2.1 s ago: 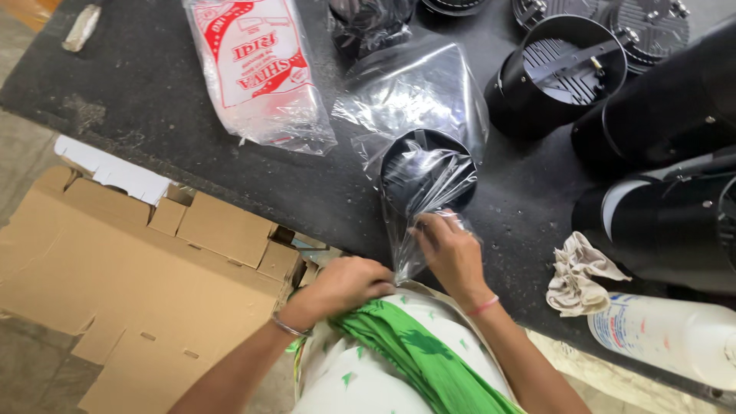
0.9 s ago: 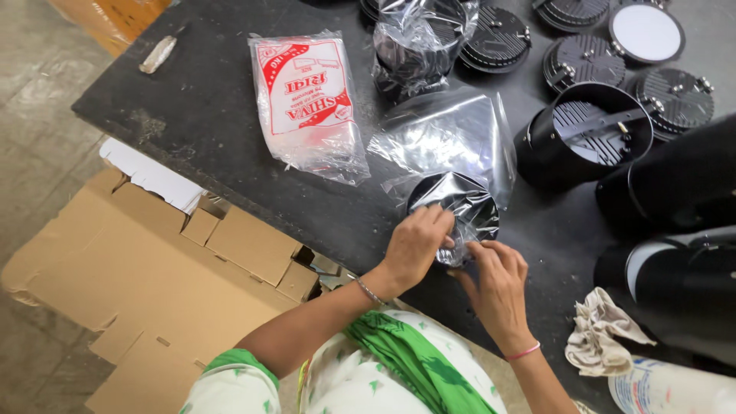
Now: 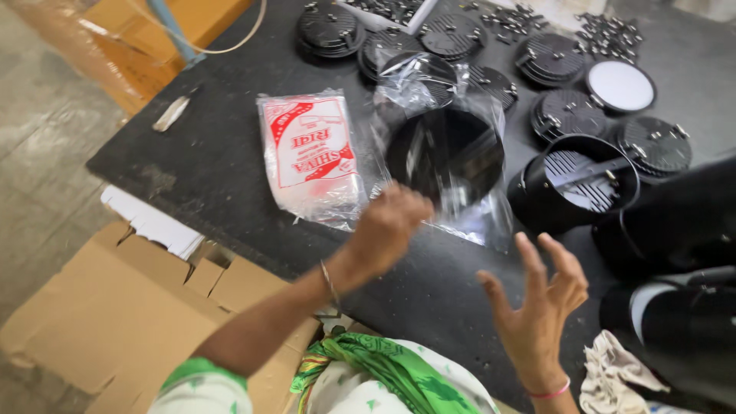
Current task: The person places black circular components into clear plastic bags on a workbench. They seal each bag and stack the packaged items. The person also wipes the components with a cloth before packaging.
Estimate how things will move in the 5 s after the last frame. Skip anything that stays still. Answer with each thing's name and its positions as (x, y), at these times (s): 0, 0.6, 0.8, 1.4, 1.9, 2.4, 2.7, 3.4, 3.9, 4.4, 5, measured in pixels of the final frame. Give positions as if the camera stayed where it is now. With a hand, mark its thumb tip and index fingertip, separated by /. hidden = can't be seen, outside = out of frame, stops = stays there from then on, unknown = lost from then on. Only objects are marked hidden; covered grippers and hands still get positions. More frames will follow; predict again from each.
black round light fixture: (445, 161) (419, 65) stops
clear plastic bag: (445, 167) (423, 60) stops
clear plastic bag: (474, 221) (474, 221) (474, 221) (464, 191) (471, 271) (465, 287) (466, 285) (455, 240) (484, 255) (451, 226) (416, 206)
black round light fixture: (581, 181) (581, 181) (581, 181) (581, 181) (581, 181) (581, 181) (581, 181) (581, 181) (581, 181) (587, 169) (518, 243)
left hand: (417, 214)/(426, 213) (416, 95)/(415, 86) (420, 105)/(418, 71) (478, 222)/(500, 214) (485, 241)/(475, 237) (450, 205)/(450, 226) (430, 209)/(421, 213) (476, 251)/(451, 208) (461, 260)/(464, 253) (426, 229)/(431, 230) (438, 213)/(440, 208)
right hand: (479, 277)/(514, 242) (481, 310)/(485, 299) (477, 269)/(485, 255) (477, 245)/(484, 241) (504, 261)/(493, 269) (474, 285)/(462, 291) (532, 291)/(516, 293) (462, 281)/(456, 267) (451, 315)/(466, 272) (544, 211)/(556, 194) (563, 280)/(557, 269)

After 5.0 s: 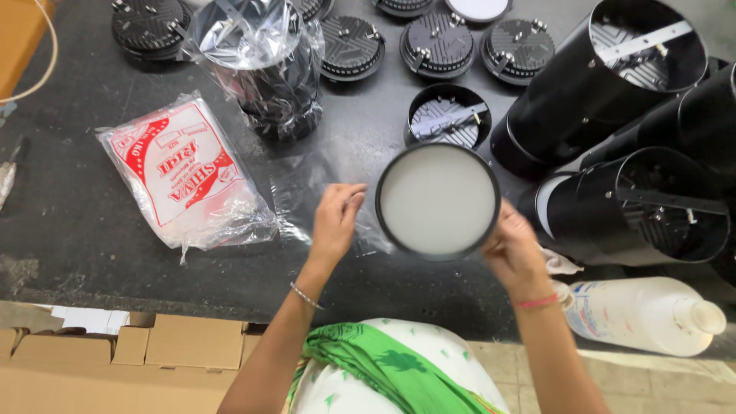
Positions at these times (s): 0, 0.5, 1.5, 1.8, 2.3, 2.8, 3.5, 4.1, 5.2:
clear plastic bag: (322, 205) (348, 216) (348, 216) (348, 216) (348, 216) (348, 216) (338, 198) (332, 194) (334, 191)
black round light fixture: (437, 200) (408, 259) (414, 251) (412, 253) (413, 253) (419, 264) (471, 254) (427, 248) (407, 237)
crumpled off-white cloth: (560, 267) (560, 267) (385, 255) (461, 251) (491, 275) (543, 268) stops
left hand: (361, 195)/(363, 188) (376, 231)/(383, 237) (377, 215)/(393, 227) (381, 217)/(391, 229) (377, 220)/(386, 228) (391, 238)/(390, 238) (379, 210)/(404, 191) (384, 220)/(410, 199) (351, 259)/(352, 242)
right hand: (495, 215)/(487, 206) (452, 276)/(443, 267) (405, 273)/(390, 252) (482, 267)/(456, 251) (515, 289)/(491, 268) (462, 239)/(445, 234) (520, 293)/(520, 272) (443, 301)/(427, 283) (438, 291)/(410, 278)

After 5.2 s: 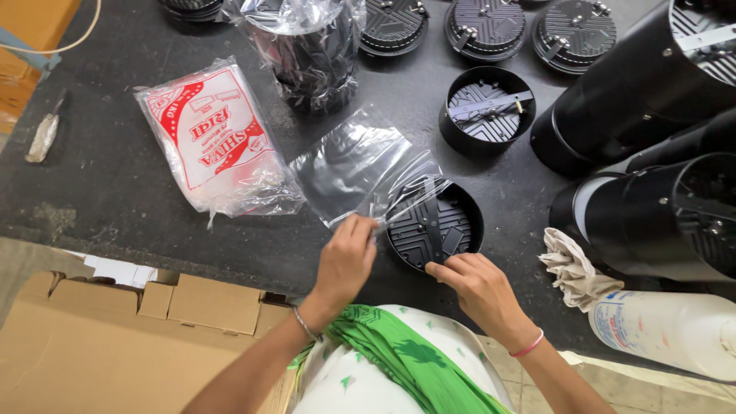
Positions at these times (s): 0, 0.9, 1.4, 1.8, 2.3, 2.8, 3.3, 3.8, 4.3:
clear plastic bag: (362, 170) (369, 200) (373, 190) (421, 198) (432, 185) (416, 182) (393, 194) (402, 191) (394, 161)
black round light fixture: (434, 224) (424, 223) (426, 238) (411, 217) (432, 201) (417, 185) (391, 166) stops
left hand: (373, 240)/(376, 223) (444, 173)/(441, 169) (467, 190)/(465, 188) (479, 234)/(486, 231) (403, 243)/(374, 216) (390, 256)/(384, 260) (358, 268)/(354, 271) (381, 223)/(400, 201) (395, 180)/(389, 169)
right hand: (458, 282)/(432, 265) (455, 278)/(425, 261) (451, 287)/(426, 272) (459, 281)/(429, 267) (454, 249)/(437, 238) (440, 233)/(417, 220) (420, 212)/(389, 195) (436, 235)/(462, 206) (400, 218)/(414, 183)

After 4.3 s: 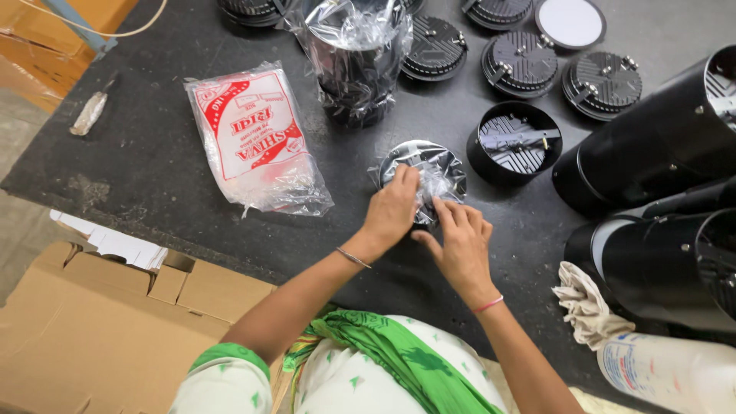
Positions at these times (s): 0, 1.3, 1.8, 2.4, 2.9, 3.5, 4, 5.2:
clear plastic bag: (422, 178) (432, 121) (435, 113) stops
black round light fixture: (422, 182) (432, 124) (433, 115) stops
red and white pack of plastic bags: (256, 139) (256, 139) (256, 139) (272, 159) (273, 156) (278, 165) (280, 167) (287, 172)
clear plastic bag: hidden hidden hidden hidden hidden hidden (335, 226) (446, 266)
left hand: (419, 196)/(415, 185) (416, 160)/(428, 149) (304, 194)/(305, 159) (328, 244)/(296, 212) (315, 217)/(286, 186) (298, 207)/(291, 192) (298, 220)/(293, 189) (484, 219)/(480, 208)
right hand: (420, 234)/(437, 201) (467, 261)/(469, 250) (373, 265)/(354, 252) (307, 172)/(305, 167) (310, 174)/(303, 161) (327, 209)/(316, 198) (331, 230)/(333, 225) (505, 178)/(517, 174)

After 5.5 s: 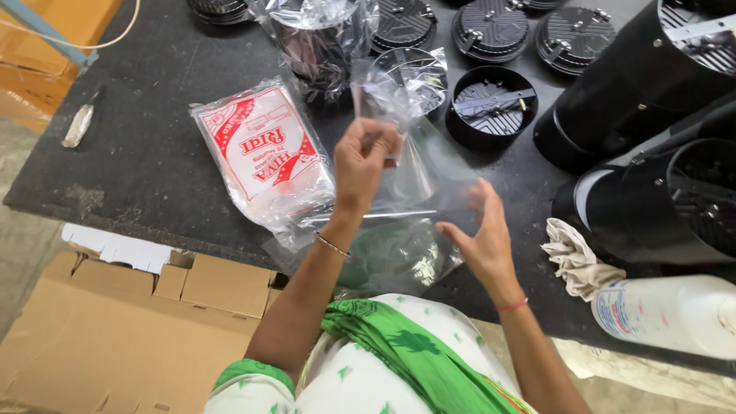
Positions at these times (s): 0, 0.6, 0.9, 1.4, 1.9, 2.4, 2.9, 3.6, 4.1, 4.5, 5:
clear plastic bag: (397, 161) (200, 239) (280, 289) (302, 269) (296, 263) (284, 269) (294, 272) (293, 232) (390, 229) (432, 241) (411, 226)
clear plastic bag: (374, 251) (417, 209) (305, 225) (301, 201) (312, 196) (287, 201) hidden hidden hidden hidden hidden
left hand: (393, 133)/(393, 136) (202, 197)/(186, 169) (286, 242)/(256, 201) (280, 227)/(280, 213) (280, 213)/(270, 206) (275, 231)/(260, 208) (280, 229)/(277, 222) (264, 200)/(268, 199) (337, 163)/(333, 164) (388, 195)/(346, 137) (411, 185)/(406, 162)
right hand: (433, 228)/(473, 177) (486, 192)/(482, 185) (360, 261)/(335, 251) (281, 205)/(272, 201) (304, 219)/(291, 214) (321, 194)/(317, 185) (277, 208)/(270, 203) (323, 222)/(318, 201) (472, 226)/(475, 222) (484, 200)/(482, 190) (463, 190)/(464, 182)

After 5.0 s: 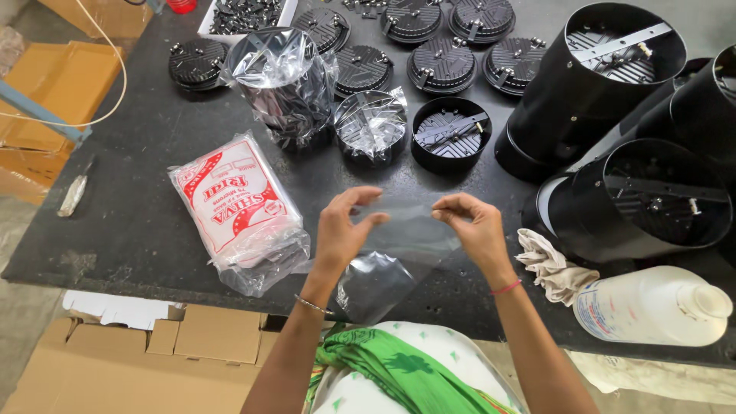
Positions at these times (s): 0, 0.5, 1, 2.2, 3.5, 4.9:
black round light fixture: (450, 135) (450, 135) (450, 135) (450, 135) (462, 218) (492, 227)
clear plastic bag: (391, 253) (388, 253) (393, 242) (393, 162) (367, 222) (390, 227)
left hand: (384, 214)/(376, 193) (392, 189)/(389, 204) (358, 176)/(361, 189) (430, 184)/(397, 162) (381, 203)/(384, 202) (422, 228)/(435, 215)
right hand: (435, 213)/(436, 205) (429, 197)/(431, 204) (448, 224)/(447, 241) (420, 202)/(408, 182) (491, 247)/(490, 234) (511, 279)/(519, 267)

